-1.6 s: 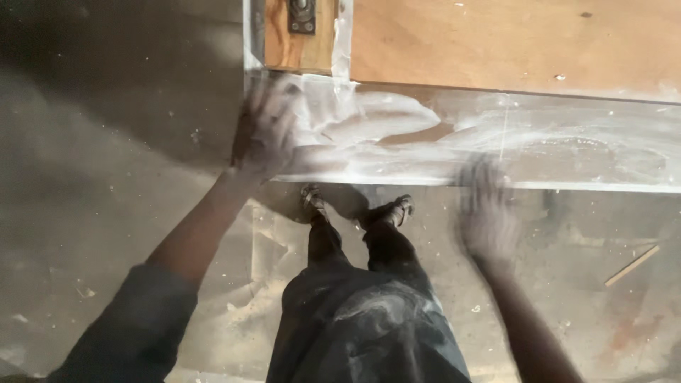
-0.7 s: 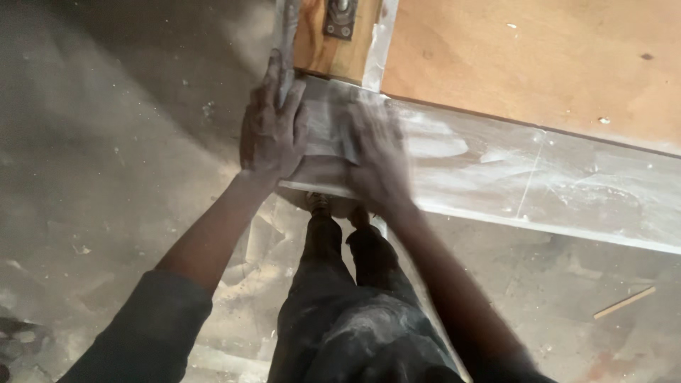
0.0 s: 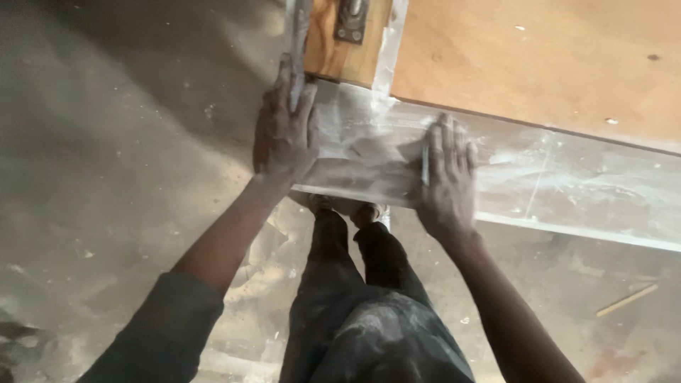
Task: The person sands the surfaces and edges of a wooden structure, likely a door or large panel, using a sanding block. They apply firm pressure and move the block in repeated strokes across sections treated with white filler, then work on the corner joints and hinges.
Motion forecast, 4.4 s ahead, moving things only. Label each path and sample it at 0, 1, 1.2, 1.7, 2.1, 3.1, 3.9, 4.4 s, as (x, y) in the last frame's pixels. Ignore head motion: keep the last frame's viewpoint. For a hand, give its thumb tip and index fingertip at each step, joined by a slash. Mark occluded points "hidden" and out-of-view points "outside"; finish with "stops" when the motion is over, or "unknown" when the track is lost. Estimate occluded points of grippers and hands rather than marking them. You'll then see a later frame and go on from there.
folded gray sandpaper: (434, 149) (363, 114) (419, 142) (440, 170) (583, 192) (513, 215) (320, 192) (368, 192)
left hand: (314, 105)/(310, 74) (320, 104)/(314, 76) (316, 104)/(312, 78) (312, 104)/(313, 71) (319, 93)/(319, 68) (308, 83)/(290, 53) (324, 85)/(301, 42) (327, 86)/(300, 42)
right hand: (399, 162)/(419, 112) (355, 159)/(371, 102) (384, 164)/(404, 103) (423, 170)/(452, 138) (527, 181)/(573, 158) (455, 226)/(477, 184) (323, 209)/(309, 174) (351, 211)/(346, 173)

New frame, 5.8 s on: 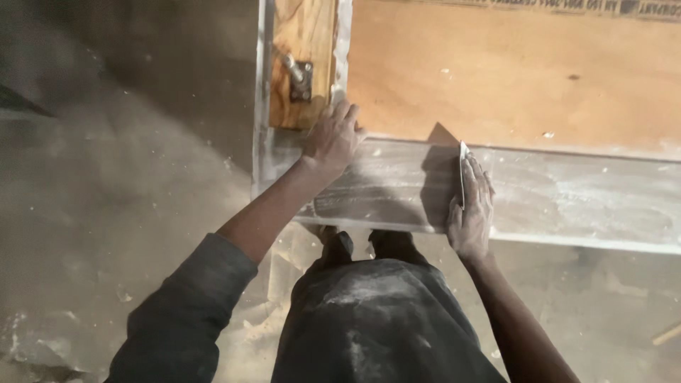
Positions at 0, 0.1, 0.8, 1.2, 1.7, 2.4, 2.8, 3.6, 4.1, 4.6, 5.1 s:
folded gray sandpaper: (464, 173) (462, 165) (483, 148) (481, 145) (484, 143) (483, 142) (481, 144) (476, 147) (483, 145) (482, 146) (489, 146)
left hand: (362, 130)/(353, 116) (355, 134)/(354, 127) (355, 143)/(359, 142) (366, 142)/(370, 138) (369, 132)/(386, 123) (352, 155)/(356, 142) (371, 126)/(372, 117) (397, 60)/(385, 74) (451, 84)/(461, 57) (456, 101)/(458, 52) (461, 46)/(469, 10)
right hand: (454, 196)/(463, 160) (463, 194)/(469, 153) (474, 173)/(487, 135) (473, 172)/(484, 136) (474, 171)/(488, 133) (475, 166)/(486, 130) (475, 164)/(487, 131) (471, 169)/(483, 135) (477, 171)/(486, 136) (477, 171)/(488, 136) (481, 171)/(491, 140)

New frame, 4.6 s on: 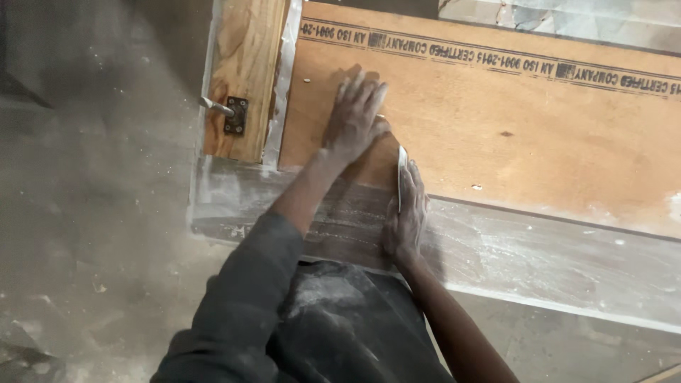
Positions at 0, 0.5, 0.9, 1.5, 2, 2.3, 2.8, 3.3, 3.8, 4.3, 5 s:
folded gray sandpaper: (401, 176) (407, 176) (562, 220) (582, 207) (569, 196) (504, 172) (365, 194) (320, 202) (275, 210) (229, 218) (272, 211)
left hand: (389, 128)/(385, 82) (395, 75)/(400, 41) (480, 203)/(504, 150) (339, 91)/(302, 64) (402, 63)/(376, 14) (348, 215)/(349, 185) (271, 231)/(257, 197) (247, 212)/(235, 188) (254, 213)/(244, 188) (261, 215)/(252, 187) (261, 212)/(247, 199)
right hand: (397, 200)/(405, 167) (399, 200)/(407, 171) (534, 224)/(563, 217) (559, 230)/(590, 209) (558, 212)/(576, 199) (497, 196)/(506, 172) (386, 219)/(381, 210) (344, 129)/(345, 108) (332, 130)/(331, 106) (317, 148)/(314, 122) (283, 227)/(260, 192)

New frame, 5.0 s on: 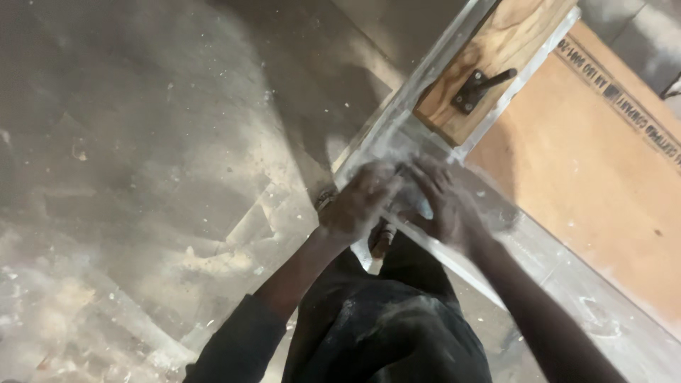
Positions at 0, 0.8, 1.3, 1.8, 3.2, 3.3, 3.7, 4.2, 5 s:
folded gray sandpaper: (410, 197) (422, 154) (386, 122) (384, 120) (389, 191) (392, 177) (403, 122) (380, 214) (381, 151)
left hand: (387, 188)/(403, 173) (339, 145)/(343, 133) (340, 145)/(347, 139) (343, 146)/(346, 145) (308, 134)/(337, 131) (297, 139)/(321, 131) (302, 138)/(323, 133) (321, 131)/(334, 127) (324, 129)/(340, 127)
right hand: (403, 215)/(406, 169) (427, 169)/(404, 146) (408, 156)/(384, 116) (405, 157)/(381, 122) (353, 219)/(352, 171) (360, 208)/(356, 162) (370, 171)/(380, 144) (360, 218)/(361, 182) (350, 199)/(358, 165)

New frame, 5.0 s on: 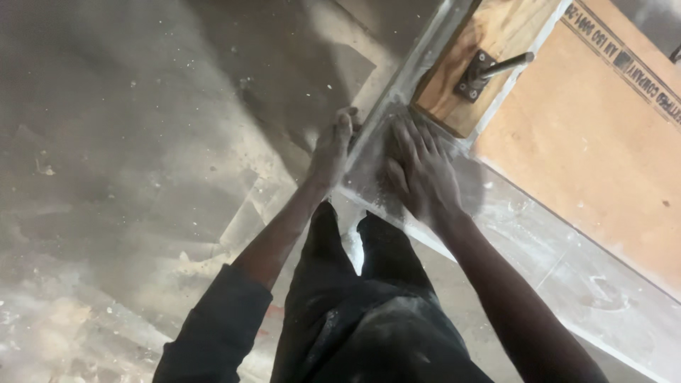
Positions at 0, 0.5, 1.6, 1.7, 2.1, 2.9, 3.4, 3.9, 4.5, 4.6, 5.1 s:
folded gray sandpaper: (410, 133) (483, 181) (418, 61) (430, 57) (430, 53) outside outside outside hidden hidden hidden
left hand: (346, 115)/(359, 111) (338, 106)/(348, 105) (421, 71)/(431, 56) (426, 73)/(442, 49) (433, 59)/(456, 31) outside outside (447, 4)/outside outside outside outside
right hand: (380, 188)/(385, 150) (461, 199)/(487, 160) (565, 107)/(592, 79) (563, 72)/(591, 43) (557, 33)/(591, 26) (540, 33)/(568, 29) (541, 38)/(568, 31) (540, 37)/(565, 32) (536, 34)/(558, 30) stops

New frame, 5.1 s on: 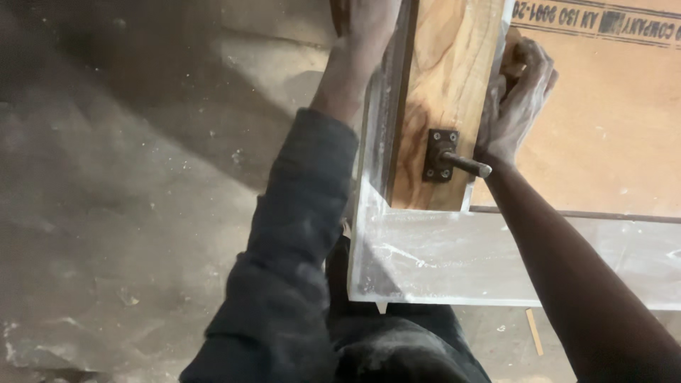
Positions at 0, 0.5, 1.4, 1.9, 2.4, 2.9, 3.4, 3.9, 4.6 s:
folded gray sandpaper: hidden hidden (369, 159) (367, 198) (367, 62) (348, 211) (375, 137) (367, 137) (355, 138)
left hand: (380, 49)/(387, 15) (375, 45)/(369, 41) (372, 156)/(376, 137) (366, 191)/(370, 170) (368, 106)/(373, 68) (350, 240)/(349, 199) (400, 161)/(374, 122) outside (374, 153)/(360, 151)
right hand: (492, 73)/(525, 44) (490, 70)/(510, 48) (494, 60)/(513, 34) (493, 56)/(511, 35) (489, 63)/(517, 40) (500, 61)/(523, 36) (500, 57)/(523, 32) (498, 57)/(516, 29) (505, 60)/(528, 28)

